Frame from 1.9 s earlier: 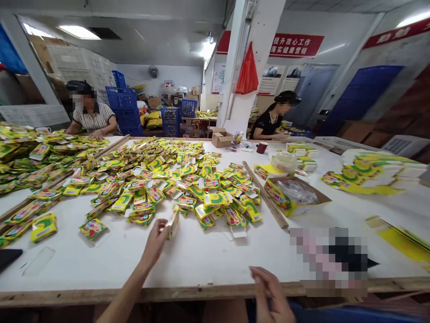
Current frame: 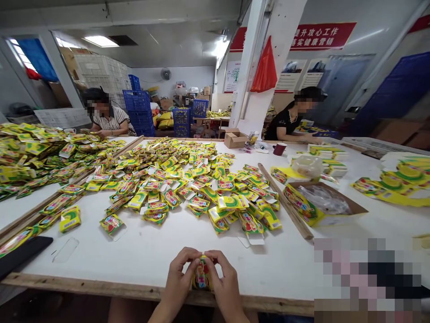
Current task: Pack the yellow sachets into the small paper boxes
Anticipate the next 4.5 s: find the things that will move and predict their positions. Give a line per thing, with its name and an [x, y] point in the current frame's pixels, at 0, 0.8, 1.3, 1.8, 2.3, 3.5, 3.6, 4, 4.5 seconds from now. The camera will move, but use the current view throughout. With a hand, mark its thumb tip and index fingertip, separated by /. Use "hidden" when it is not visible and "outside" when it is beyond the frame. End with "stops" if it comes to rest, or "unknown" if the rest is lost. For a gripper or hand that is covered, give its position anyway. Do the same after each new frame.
small yellow paper box: hidden [224, 218] [208, 263] [199, 269] [195, 271] hidden hidden hidden hidden
small yellow paper box: [156, 207] [156, 207] [156, 207] [156, 207] [156, 207] [158, 210] [163, 218] [196, 267] [199, 268]
left hand: [198, 258]/[203, 257] [230, 210]/[233, 201] [205, 263]/[203, 245] [195, 257]/[199, 251] [194, 256]/[196, 253] [151, 214]/[151, 215] [154, 219]/[156, 219] [188, 254]/[191, 254] [194, 259]/[196, 251]

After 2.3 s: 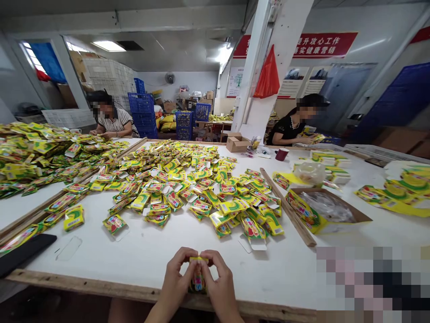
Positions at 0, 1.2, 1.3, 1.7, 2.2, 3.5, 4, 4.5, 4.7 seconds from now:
small yellow paper box: [159, 209] [161, 212] [166, 220] [199, 271] [201, 272] [197, 277] hidden hidden hidden
small yellow paper box: [158, 219] [158, 219] [158, 219] [158, 219] [158, 219] [158, 219] [162, 221] [177, 239] [199, 254]
left hand: [196, 259]/[199, 257] [153, 216]/[154, 216] [157, 221]/[158, 221] [191, 257]/[194, 257] [196, 262]/[198, 255] [194, 266]/[199, 264] [164, 226]/[166, 211] [182, 242]/[177, 229] [199, 257]/[192, 238]

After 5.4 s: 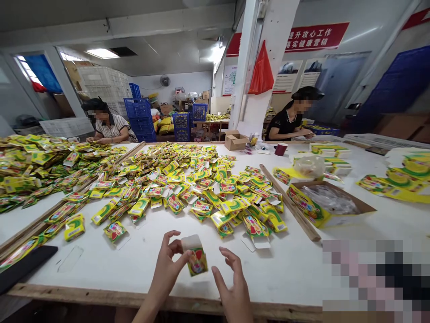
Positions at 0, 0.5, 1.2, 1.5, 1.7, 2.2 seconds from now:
small yellow paper box: [196, 258] [195, 272] [191, 277] stops
left hand: [191, 250]/[181, 236] [191, 262]/[189, 253] [189, 262]/[190, 259] [188, 262]/[190, 258] [184, 262]/[185, 250] [188, 260]/[192, 258]
right hand: [215, 267]/[220, 253] [204, 260]/[205, 256] [198, 261]/[194, 259] [198, 261]/[195, 255] [200, 260]/[199, 250] [196, 261]/[196, 259]

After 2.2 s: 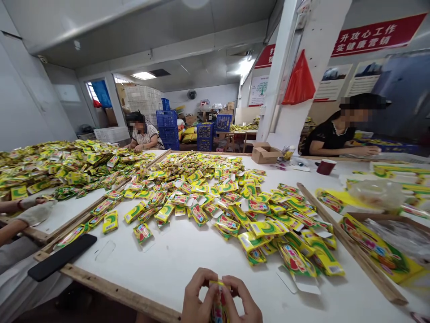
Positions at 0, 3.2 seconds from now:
left hand: [216, 281]/[218, 280] [227, 284]/[229, 285]

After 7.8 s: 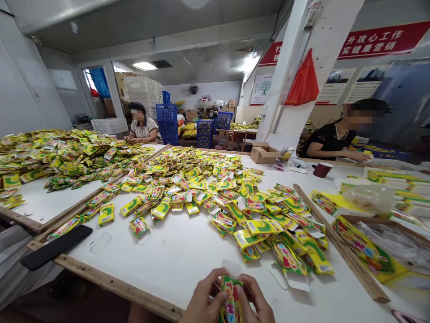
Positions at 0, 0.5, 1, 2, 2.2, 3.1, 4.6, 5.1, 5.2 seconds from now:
small yellow paper box: [162, 209] [162, 209] [162, 209] [162, 209] [162, 209] [188, 245] [219, 297] stops
left hand: [229, 293]/[229, 277] [228, 294]/[227, 274] [226, 292]/[228, 277] [228, 278]/[231, 281] [229, 285]/[234, 286] [180, 235]/[177, 233] [218, 275]/[218, 276] [216, 277]/[218, 280] [216, 278]/[218, 281]
right hand: [236, 288]/[234, 281] [238, 285]/[236, 281] [240, 282]/[244, 265] [236, 285]/[234, 285] [234, 289]/[231, 286] unknown

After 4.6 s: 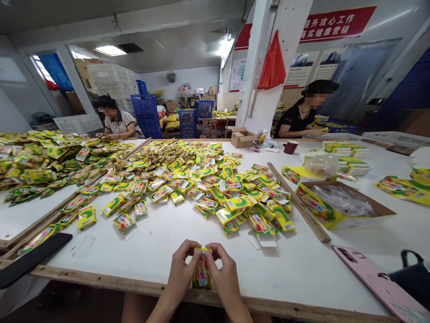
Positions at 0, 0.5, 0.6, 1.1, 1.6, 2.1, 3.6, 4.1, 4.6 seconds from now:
small yellow paper box: [141, 209] [141, 209] [141, 209] [141, 209] [166, 225] [209, 260] [219, 268] [274, 286] hidden
left hand: [201, 250]/[202, 251] [200, 252]/[201, 255] [200, 253]/[202, 255] [166, 222]/[162, 212] [162, 233]/[162, 217] [192, 252]/[190, 236] [214, 248]/[215, 250] [209, 239]/[210, 233] [200, 215]/[199, 217]

